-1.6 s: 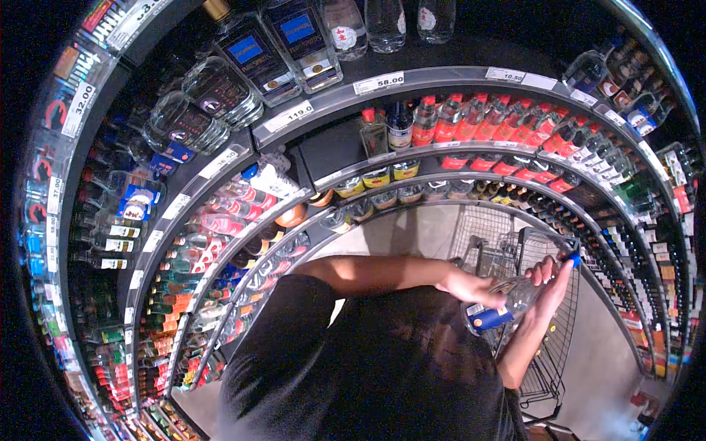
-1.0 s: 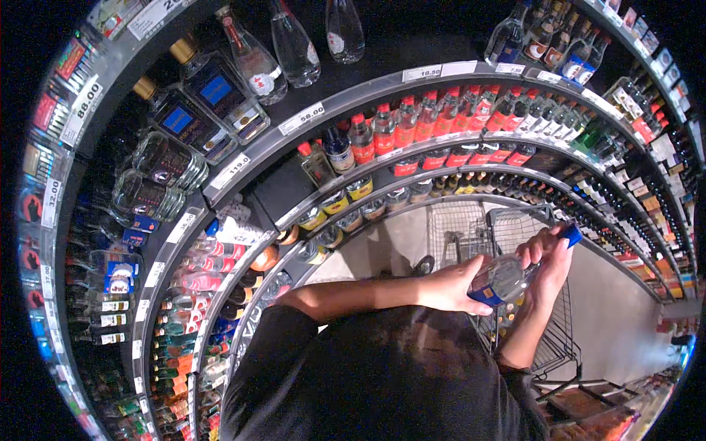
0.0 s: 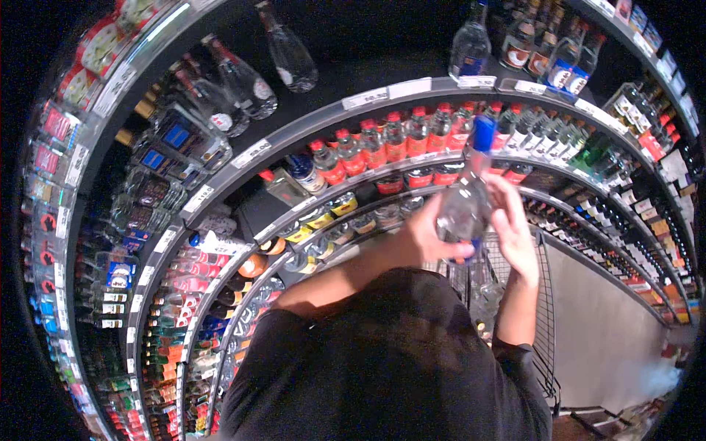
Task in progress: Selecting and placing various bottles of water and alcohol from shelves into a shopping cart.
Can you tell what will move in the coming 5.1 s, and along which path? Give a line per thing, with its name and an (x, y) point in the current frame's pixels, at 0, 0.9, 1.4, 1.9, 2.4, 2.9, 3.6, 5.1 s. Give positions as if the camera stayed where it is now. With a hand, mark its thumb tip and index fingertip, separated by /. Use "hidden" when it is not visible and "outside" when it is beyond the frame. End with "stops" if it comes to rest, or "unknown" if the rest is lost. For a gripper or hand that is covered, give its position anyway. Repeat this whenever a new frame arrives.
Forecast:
clear liquor bottle with blue cap and blue label: (466, 204) (423, 55) (414, 38) (422, 37) (424, 42) (427, 45) (436, 45) (437, 48)
left hand: (465, 249)/(464, 191) (440, 95)/(410, 59) (430, 70)/(403, 37) (431, 71)/(419, 50) (431, 72)/(421, 52) (433, 71)/(420, 50) (443, 72)/(431, 52) (342, 266)/(340, 263)
right hand: (493, 214)/(492, 176) (432, 101)/(449, 49) (420, 71)/(432, 31) (421, 79)/(441, 41) (433, 80)/(446, 47) (495, 78)/(493, 60) (490, 83)/(489, 63) (446, 321)/(453, 321)

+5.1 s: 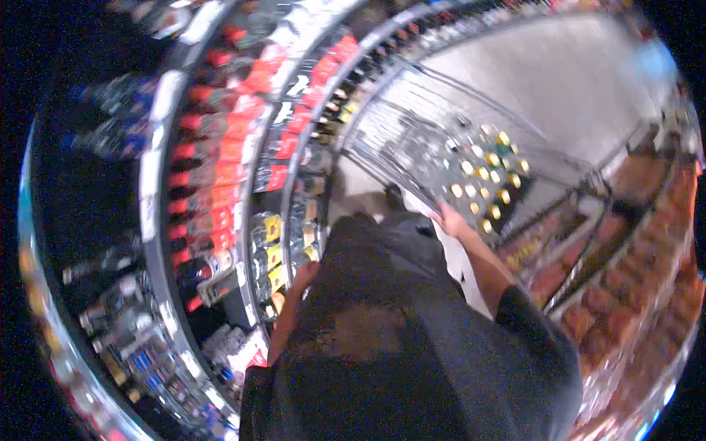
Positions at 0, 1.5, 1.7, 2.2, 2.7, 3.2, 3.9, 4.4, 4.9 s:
left hand: (319, 267)/(318, 265) (355, 321)/(358, 322) (358, 321)/(360, 319) (354, 316)/(355, 314) (355, 319)/(357, 317) (366, 316)/(367, 314) (373, 313)/(370, 310) (369, 315)/(369, 312) (368, 322)/(369, 320)
right hand: (429, 215)/(437, 206) (417, 240)/(425, 233) (422, 240)/(427, 232) (424, 242)/(428, 232) (427, 244)/(432, 226) (445, 316)/(442, 308) (465, 270)/(457, 263) (477, 266)/(472, 258) (472, 256)/(468, 251)

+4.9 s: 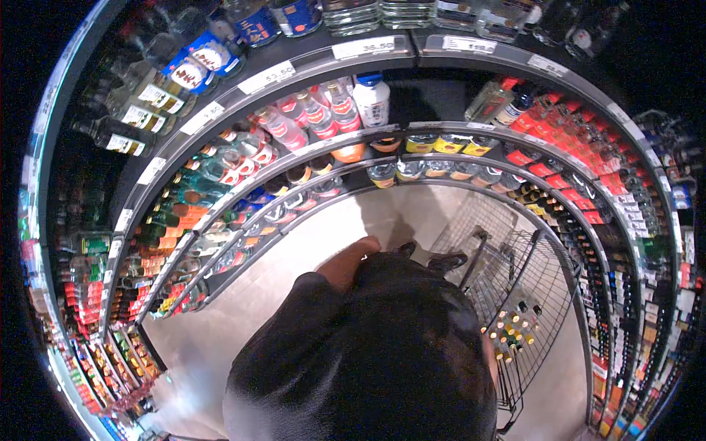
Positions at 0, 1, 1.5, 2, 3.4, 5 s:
left hand: (374, 255)/(372, 255) (368, 252)/(368, 251) (369, 253)/(369, 251) (378, 248)/(375, 250) (359, 248)/(359, 246) (405, 224)/(409, 226)
right hand: (479, 344)/(477, 338) (471, 347)/(465, 348) (460, 345)/(459, 345) (461, 357)/(459, 351) (464, 343)/(461, 341) (507, 305)/(515, 307)

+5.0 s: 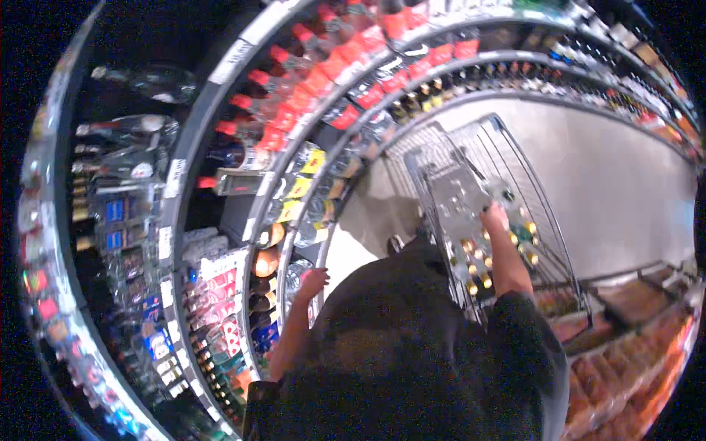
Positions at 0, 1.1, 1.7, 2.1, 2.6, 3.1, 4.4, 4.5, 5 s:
flat glass liquor bottle with black cap and dark label: (481, 205) (465, 194) (322, 159) (191, 65) (191, 21) (213, 9) (220, 1) (224, 2) outside
left hand: (322, 276)/(329, 271) (347, 205)/(348, 194) (345, 185)/(337, 144) (232, 96)/(207, 66) (214, 31)/(194, 23) (228, 24)/(218, 10) (241, 27)/(238, 19) (241, 26)/(239, 19) (245, 19)/(242, 13)
right hand: (480, 214)/(491, 204) (479, 191)/(490, 189) (336, 145)/(347, 134) (140, 93)/(138, 43) (169, 16)/outside outside (430, 219)/(438, 207) (427, 217)/(439, 205) (431, 224)/(437, 208)

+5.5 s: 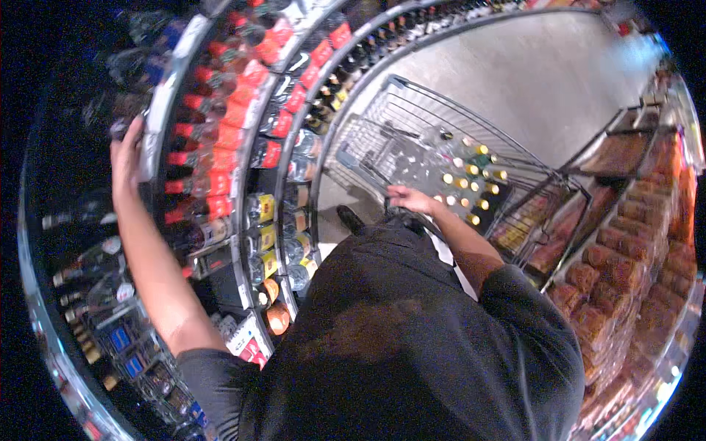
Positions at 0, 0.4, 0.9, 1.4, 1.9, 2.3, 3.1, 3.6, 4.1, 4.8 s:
flat glass liquor bottle with black cap and dark label: (437, 137) (437, 137) (440, 141) (433, 146) (446, 156) (415, 179) (242, 203) (181, 213) (105, 187) (115, 157)
left hand: (139, 119)/(139, 117) (148, 146)/(118, 152) (339, 257)/(329, 246) (348, 257)/(344, 252) (369, 224)/(363, 215) (403, 201)/(393, 155) (276, 215)/(246, 192) (205, 245)/(178, 219) (123, 202)/(102, 199) (124, 169)/(105, 166)
right hand: (391, 202)/(387, 189) (455, 164)/(458, 158) (441, 149)/(447, 135) (439, 153)/(439, 148) (439, 156)/(439, 152) (439, 166)/(436, 160) (237, 219)/(206, 182) (206, 224)/(171, 184) (118, 187)/(88, 165) (123, 153)/(105, 128)

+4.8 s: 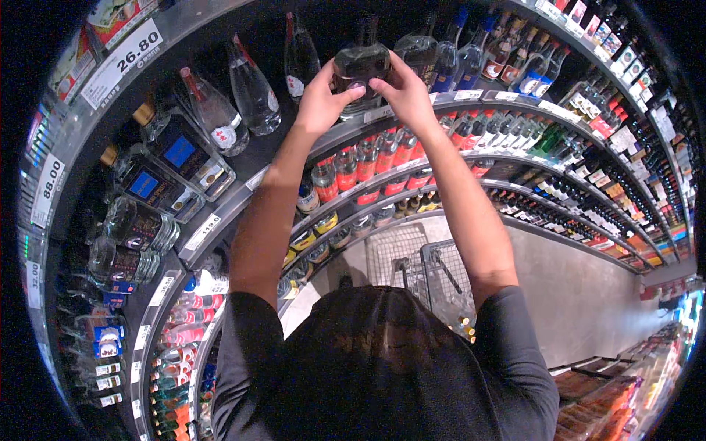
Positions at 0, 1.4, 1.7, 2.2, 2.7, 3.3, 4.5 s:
flat glass liquor bottle with black cap and dark label: (361, 73) (376, 70) (373, 66) (382, 71) stops
left hand: (362, 91)/(351, 64) (373, 88)/(363, 71) (363, 100)/(357, 90) (367, 83)/(346, 64) (362, 89)/(332, 62) (364, 97)/(329, 66) (410, 226)/(408, 199)
right hand: (374, 83)/(388, 53) (456, 273)/(454, 266) (445, 302)/(442, 298) (423, 315)/(426, 315) (422, 314)/(422, 317) (419, 317)/(420, 321) (418, 322)/(421, 319)

